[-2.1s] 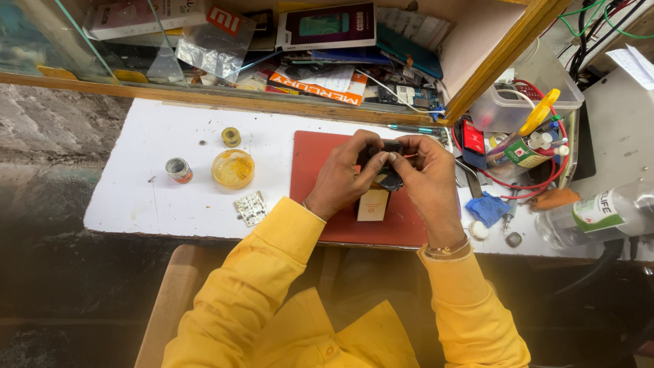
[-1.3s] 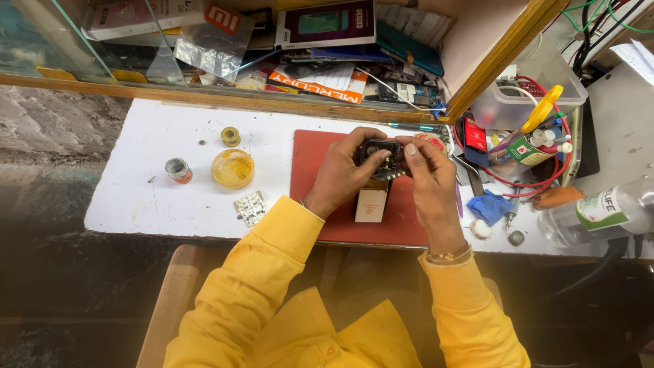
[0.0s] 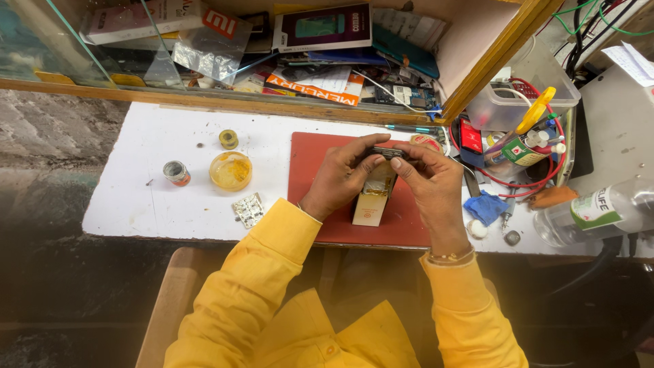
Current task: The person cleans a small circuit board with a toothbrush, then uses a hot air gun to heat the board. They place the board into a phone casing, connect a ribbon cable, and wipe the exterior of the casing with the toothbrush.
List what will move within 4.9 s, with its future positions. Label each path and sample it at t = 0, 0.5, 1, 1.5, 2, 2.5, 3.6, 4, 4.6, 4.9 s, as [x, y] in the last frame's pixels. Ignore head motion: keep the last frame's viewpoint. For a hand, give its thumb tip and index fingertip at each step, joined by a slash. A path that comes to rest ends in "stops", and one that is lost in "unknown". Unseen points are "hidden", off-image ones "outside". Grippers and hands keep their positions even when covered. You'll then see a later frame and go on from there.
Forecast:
black phone casing with circuit board and screen: [381, 170] [383, 175] [370, 160] [365, 163] [353, 182] [354, 183] [360, 189] stops
left hand: [381, 159]/[387, 137] [383, 164]/[384, 154] [352, 132]/[352, 128] [358, 148]/[343, 126] [344, 179]/[313, 158] [341, 189]/[348, 178] [340, 204]/[349, 169] [343, 208]/[353, 170] [347, 207]/[359, 185] [346, 209]/[355, 187]
right hand: [395, 163]/[397, 147] [396, 166]/[400, 158] [387, 180]/[397, 151] [375, 194]/[387, 164] [371, 202]/[378, 170] [377, 199]/[400, 154] [373, 194]/[381, 178] [374, 195]/[378, 175] [385, 187]/[378, 173] [383, 186]/[383, 173]

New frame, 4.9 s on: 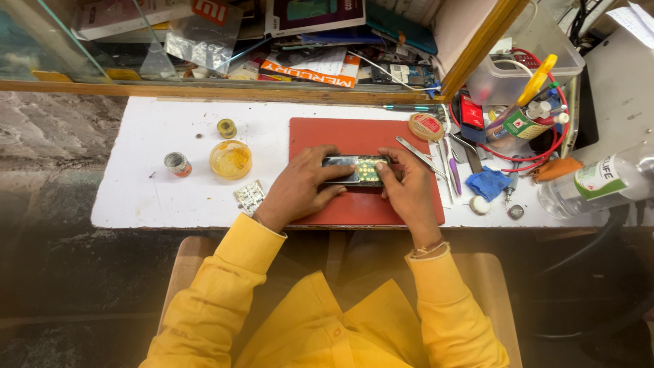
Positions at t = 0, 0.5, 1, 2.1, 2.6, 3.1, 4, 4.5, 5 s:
purple and white toothbrush: [453, 168] [453, 158] [472, 176] [372, 205] [384, 214] [373, 210] [385, 195] [357, 196] [354, 194]
right hand: [379, 166]/[379, 153] [438, 156]/[450, 150] [466, 186]/[470, 172] [377, 243]/[376, 207] [390, 251]/[387, 214] [386, 248]/[382, 214] [391, 229]/[387, 197] [368, 232]/[365, 202] [365, 234]/[361, 201]

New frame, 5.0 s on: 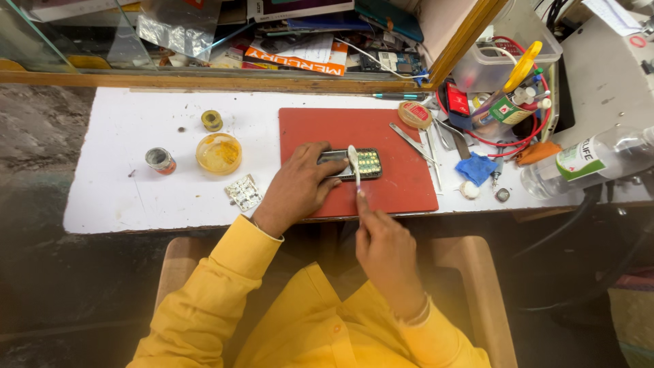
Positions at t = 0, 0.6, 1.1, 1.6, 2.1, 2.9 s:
purple and white toothbrush: [359, 188] [373, 206] [380, 206] [383, 203] [391, 199] [385, 207]
right hand: [367, 227]/[362, 195] [383, 245]/[376, 211] [390, 241]/[383, 208] [392, 236]/[384, 206] [399, 232]/[392, 201] [393, 241]/[386, 207]

